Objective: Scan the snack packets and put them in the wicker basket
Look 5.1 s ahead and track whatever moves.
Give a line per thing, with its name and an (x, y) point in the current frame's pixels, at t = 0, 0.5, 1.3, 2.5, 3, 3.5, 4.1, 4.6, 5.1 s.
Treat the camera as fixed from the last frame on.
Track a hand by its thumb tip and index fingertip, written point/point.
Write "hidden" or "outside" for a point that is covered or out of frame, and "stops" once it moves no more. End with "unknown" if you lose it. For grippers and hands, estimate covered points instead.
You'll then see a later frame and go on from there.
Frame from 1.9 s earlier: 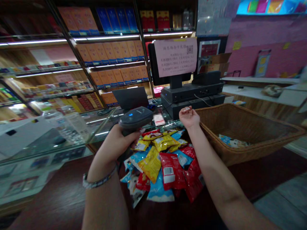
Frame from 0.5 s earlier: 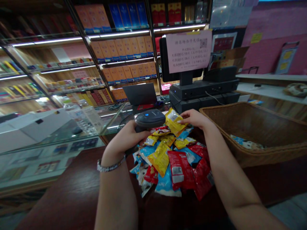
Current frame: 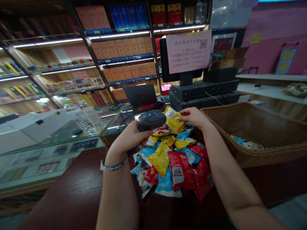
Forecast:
handheld barcode scanner: (152, 119) (152, 119) (151, 117) (152, 120) (154, 121) (152, 118) (145, 111) (156, 114) (159, 116)
yellow snack packet: (174, 119) (174, 119) (213, 98) hidden hidden hidden hidden hidden hidden
small blue snack packet: (185, 134) (185, 134) (185, 134) (182, 136) hidden hidden (175, 103) (174, 99) (178, 106)
left hand: (154, 133)/(150, 136) (155, 134)/(152, 135) (155, 131)/(152, 132) (154, 134)/(152, 135) (156, 135)/(155, 133) (157, 131)/(155, 130) (155, 121)/(150, 124) (164, 124)/(162, 122) (167, 126)/(166, 124)
right hand: (177, 119)/(176, 116) (178, 119)/(177, 116) (203, 103)/(205, 99) (191, 138)/(180, 132) unknown

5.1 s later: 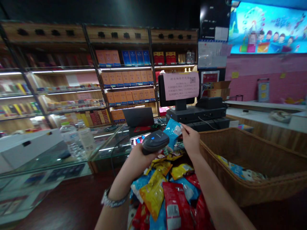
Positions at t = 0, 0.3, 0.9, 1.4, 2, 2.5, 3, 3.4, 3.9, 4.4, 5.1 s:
handheld barcode scanner: (155, 141) (156, 142) (154, 141) (147, 140) (141, 138) (143, 139) (146, 139) (144, 138) (142, 137) stops
small blue snack packet: (173, 132) (173, 131) (190, 127) hidden hidden hidden hidden hidden hidden hidden hidden
yellow snack packet: (157, 159) (157, 159) (157, 159) (157, 159) (157, 158) (162, 132) (165, 128) (172, 121) (202, 136) (205, 141) (217, 157)
left hand: (162, 152)/(161, 150) (162, 153)/(161, 148) (160, 152)/(157, 153) (154, 151)/(149, 156) (149, 150)/(143, 155) (150, 150)/(144, 157) (153, 149)/(147, 154) (151, 148)/(146, 154) stops
right hand: (181, 127)/(178, 124) (181, 127)/(179, 124) (198, 124)/(195, 119) (200, 128)/(198, 127) (166, 157)/(163, 156) (173, 132)/(171, 132) (176, 130)/(176, 130) (181, 128)/(180, 128) (192, 131)/(194, 128) (193, 128)/(194, 129) unknown

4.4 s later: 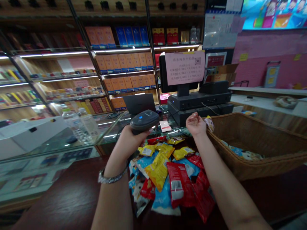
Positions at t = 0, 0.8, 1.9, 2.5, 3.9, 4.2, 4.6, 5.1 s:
handheld barcode scanner: (144, 121) (144, 121) (152, 125) (155, 126) (150, 124) (146, 124) (146, 123) (149, 126)
yellow snack packet: (210, 124) (227, 140) stops
yellow snack packet: (183, 153) hidden (179, 115) (179, 114) (225, 136) stops
yellow snack packet: (176, 140) (176, 140) (176, 140) (176, 140) (172, 142) (174, 138) (175, 124) (176, 116)
left hand: (152, 132)/(147, 137) (153, 132)/(147, 137) (157, 136)/(154, 138) (158, 139)/(156, 140) (157, 136)/(150, 141) (153, 135)/(146, 140) (152, 134)/(145, 141) (154, 137)/(147, 143)

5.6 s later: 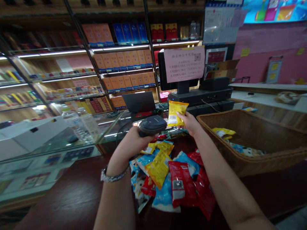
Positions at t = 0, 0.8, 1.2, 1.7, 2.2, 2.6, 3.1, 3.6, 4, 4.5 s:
yellow snack packet: (177, 114) (220, 116) (223, 115) (217, 127) stops
large yellow snack packet: (159, 168) (159, 168) (159, 168) (159, 166) (161, 161) (172, 118) (176, 115) (202, 107) (232, 129) (245, 136)
right hand: (176, 113)/(176, 113) (214, 115)/(207, 113) (218, 118)/(210, 113) (165, 156)/(159, 146) (168, 163)/(162, 155) (173, 117)/(173, 117) (177, 115)/(176, 113) (202, 111)/(197, 106) (198, 109)/(195, 110) unknown

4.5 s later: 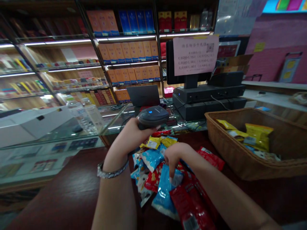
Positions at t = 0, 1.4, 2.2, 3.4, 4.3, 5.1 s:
handheld barcode scanner: (153, 117) (160, 118) (157, 116) (147, 114) (153, 118) (152, 116)
blue snack packet: hidden (185, 105) (231, 120) (255, 143) stops
blue snack packet: (153, 158) (153, 158) (153, 158) (153, 159) (180, 116) (203, 107)
left hand: (160, 130)/(153, 133) (163, 130)/(162, 127) (164, 129)/(157, 133) (153, 127)/(148, 131) (158, 131)/(152, 135) (158, 128)/(149, 135)

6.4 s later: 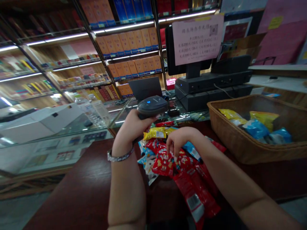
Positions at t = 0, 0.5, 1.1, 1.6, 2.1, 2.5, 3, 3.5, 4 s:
handheld barcode scanner: (152, 106) (163, 125) (160, 129) (157, 125) (120, 105) (141, 106) (148, 107) (132, 100) (132, 98)
red snack packet: (192, 191) (192, 194) (179, 154) (180, 160) (174, 107) (171, 101) (174, 101) (228, 96) (237, 118)
left hand: (158, 119)/(152, 124) (160, 140)/(161, 134) (156, 144)/(157, 140) (154, 138)/(156, 131) (134, 115)/(129, 121) (149, 117)/(142, 125) (156, 119)/(150, 123) (145, 109)/(141, 113) (145, 109)/(143, 112)
right hand: (178, 163)/(170, 156) (183, 183)/(177, 179) (180, 145)/(178, 142) (182, 153)/(178, 148) (181, 107)/(179, 107) (180, 102)/(178, 101) (182, 101)/(180, 101) (213, 95)/(214, 95) (221, 95)/(216, 97)

